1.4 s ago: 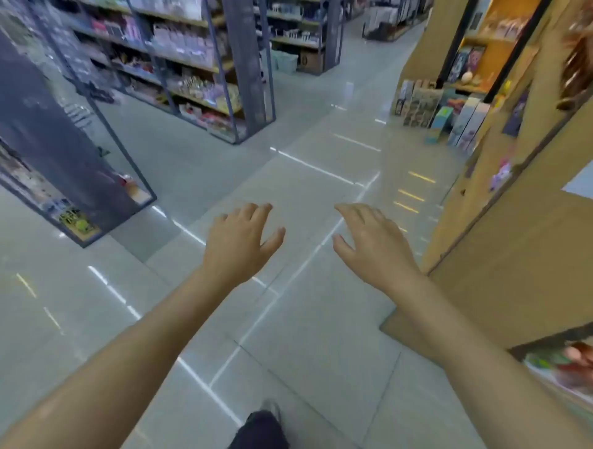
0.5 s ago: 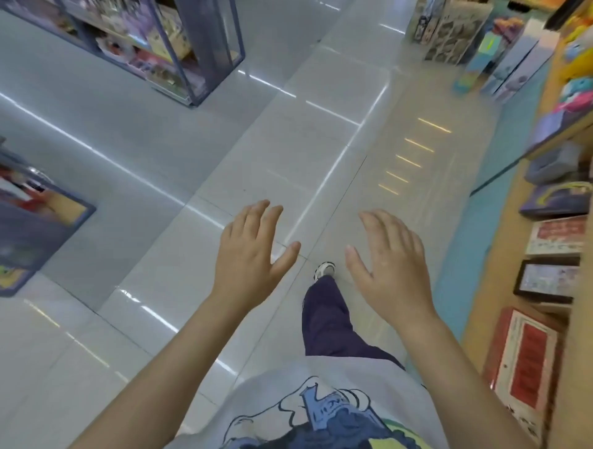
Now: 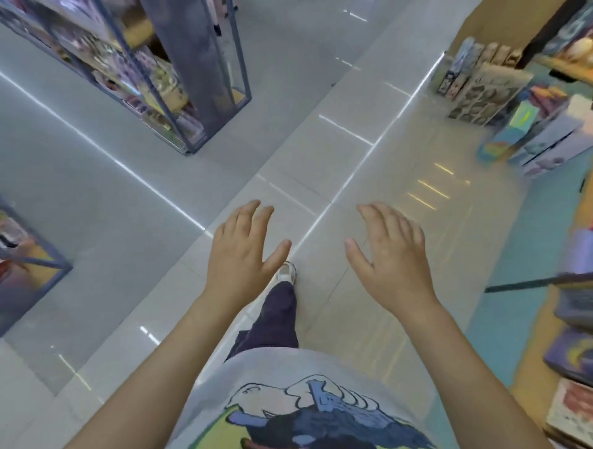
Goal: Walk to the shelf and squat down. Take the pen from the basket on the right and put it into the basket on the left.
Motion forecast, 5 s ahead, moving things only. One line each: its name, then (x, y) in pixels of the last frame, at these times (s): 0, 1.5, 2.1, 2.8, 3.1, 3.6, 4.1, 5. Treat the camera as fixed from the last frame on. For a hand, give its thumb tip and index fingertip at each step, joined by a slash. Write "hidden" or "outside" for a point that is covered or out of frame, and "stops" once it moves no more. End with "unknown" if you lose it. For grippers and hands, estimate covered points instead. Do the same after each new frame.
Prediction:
left hand: (285, 239)/(267, 213) outside outside outside outside outside outside outside
right hand: (352, 237)/(364, 211) outside outside outside outside outside outside outside

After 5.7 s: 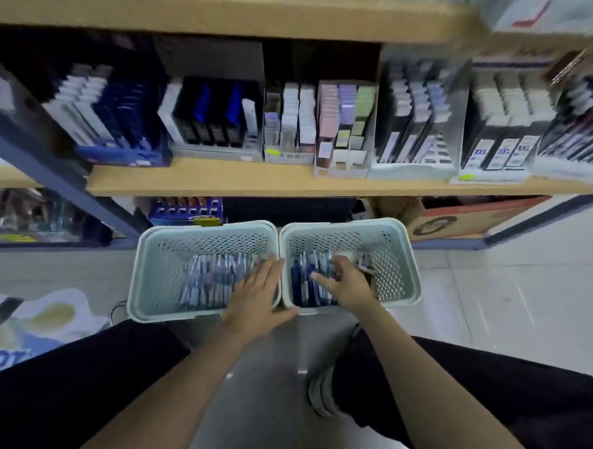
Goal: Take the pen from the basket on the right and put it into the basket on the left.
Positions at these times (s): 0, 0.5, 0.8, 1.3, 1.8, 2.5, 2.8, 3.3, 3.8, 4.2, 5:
bunch of pale blue pens: hidden (314, 269) (314, 269) (314, 271) (316, 274) (306, 276) (305, 274) (314, 267) (272, 248) (226, 259) (233, 270)
left hand: (301, 306)/(280, 255) (302, 289)/(278, 244) (298, 292)/(279, 246) (297, 291)/(278, 246) (297, 291)/(279, 246) (296, 292)/(279, 246) (296, 291)/(279, 246) (297, 291)/(279, 245) (277, 258)/(278, 244) (224, 255)/(228, 247) (226, 279)/(224, 265)
right hand: (312, 276)/(329, 263) (303, 266)/(327, 263) (302, 273)/(312, 274) (313, 279)/(323, 280) (312, 279)/(319, 277) (300, 280)/(311, 281) (296, 277)/(305, 275) (304, 267)/(311, 267) (269, 243)/(262, 248) (222, 251)/(220, 254) (233, 270)/(229, 268)

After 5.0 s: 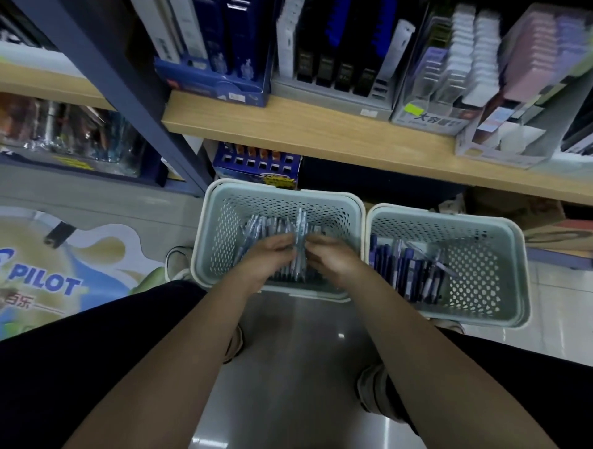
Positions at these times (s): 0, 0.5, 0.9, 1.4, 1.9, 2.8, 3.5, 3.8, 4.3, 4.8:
small bunch of lilac and white pens: (436, 260) (436, 260) (436, 260) (425, 263) (408, 261) (418, 262) (389, 258) (391, 262) (392, 259) (391, 266)
left hand: (296, 255)/(293, 236) (374, 268)/(359, 233) (376, 280)/(365, 232) stops
right hand: (304, 244)/(297, 240) (404, 241)/(403, 253) (395, 258)/(406, 266) (416, 264)/(414, 264) (395, 257)/(400, 250) (400, 250)/(398, 253) (366, 249)/(366, 247) (367, 249)/(370, 246) (363, 246)/(371, 247) (363, 240)/(365, 244)

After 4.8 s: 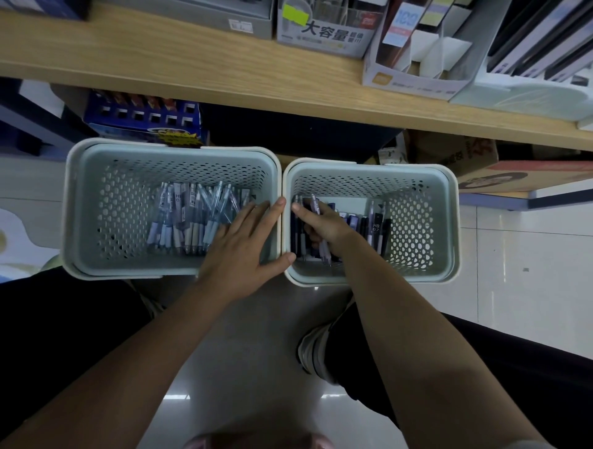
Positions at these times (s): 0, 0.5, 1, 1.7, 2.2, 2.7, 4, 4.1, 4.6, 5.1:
small bunch of lilac and white pens: (321, 229) (314, 229) (322, 222) (258, 201) (177, 209) (252, 222) hidden hidden hidden hidden
white pen with clear barrel: hidden hidden hidden hidden hidden hidden (295, 220) (295, 220) (312, 208) (220, 211)
left hand: (292, 252)/(278, 194) (293, 253)/(279, 195) (292, 252)/(278, 196) (265, 229)/(269, 228) (210, 220)/(211, 218) (260, 235)/(266, 224) (291, 238)/(278, 189) (291, 237)/(277, 189) (293, 235)/(278, 192) (222, 216)/(219, 208)
right hand: (290, 202)/(298, 206) (291, 208)/(292, 215) (298, 209)/(303, 213) (244, 176)/(230, 171) (246, 170)/(269, 177) (256, 193)/(285, 188) (295, 223)/(294, 222) (295, 221)/(295, 222) (314, 195)/(311, 201) (265, 202)/(288, 187)

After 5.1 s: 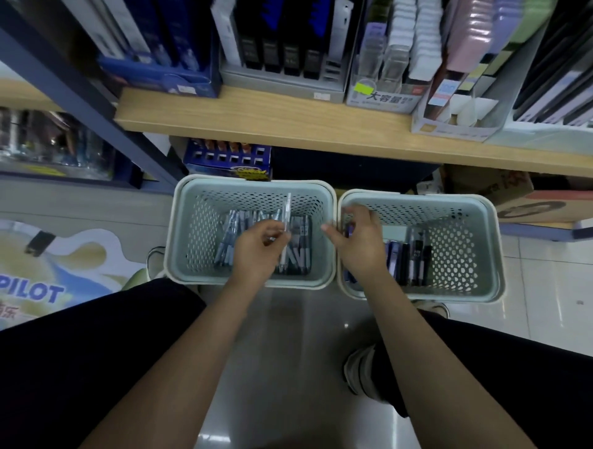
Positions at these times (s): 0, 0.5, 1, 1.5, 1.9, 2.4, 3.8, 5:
pair of lilac pens: (415, 259) (415, 259) (415, 259) (411, 260) (411, 255) (416, 253) (354, 228) hidden
left hand: (287, 236)/(285, 229) (303, 239)/(293, 229) (367, 264)/(354, 219) (365, 264)/(353, 220) (367, 264)/(353, 219) (366, 260)/(352, 220) (354, 237)/(363, 237) (223, 242)/(183, 206)
right hand: (323, 224)/(341, 212) (330, 220)/(339, 224) (404, 232)/(419, 228) (396, 239)/(417, 231) (404, 237)/(405, 242) (407, 234)/(406, 237) (347, 188)/(327, 192) (278, 223)/(299, 210)

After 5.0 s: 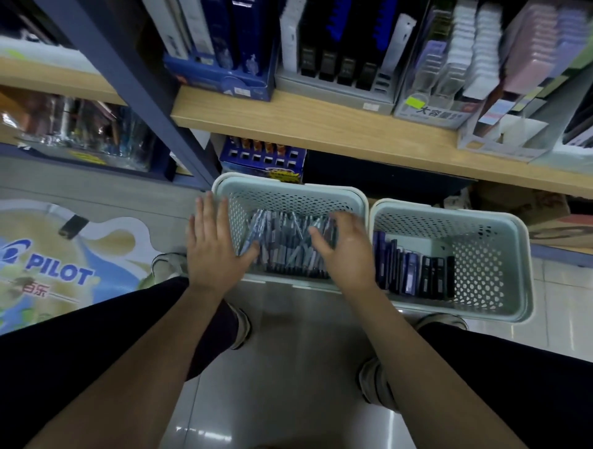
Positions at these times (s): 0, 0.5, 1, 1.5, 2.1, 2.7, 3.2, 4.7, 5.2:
large bunch of lilac pens: (316, 243) (316, 243) (312, 240) (308, 241) (306, 240) (315, 241) (329, 222) (376, 247) (364, 249)
clear lead cases bunched with a pen: hidden hidden hidden hidden hidden hidden (301, 229) (338, 250) (315, 246)
left hand: (255, 240)/(220, 202) (254, 250)/(215, 208) (253, 250)/(216, 208) (252, 249)/(216, 208) (252, 248)/(216, 207) (252, 249)/(217, 207) (286, 236)/(267, 222) (352, 240)/(353, 242) (332, 234)/(336, 238)
right hand: (313, 226)/(332, 215) (287, 239)/(319, 245) (287, 243)/(314, 240) (283, 240)/(290, 255) (275, 232)/(301, 236) (293, 239)/(296, 249) (302, 224)/(304, 239) (350, 243)/(352, 241) (339, 243)/(337, 241)

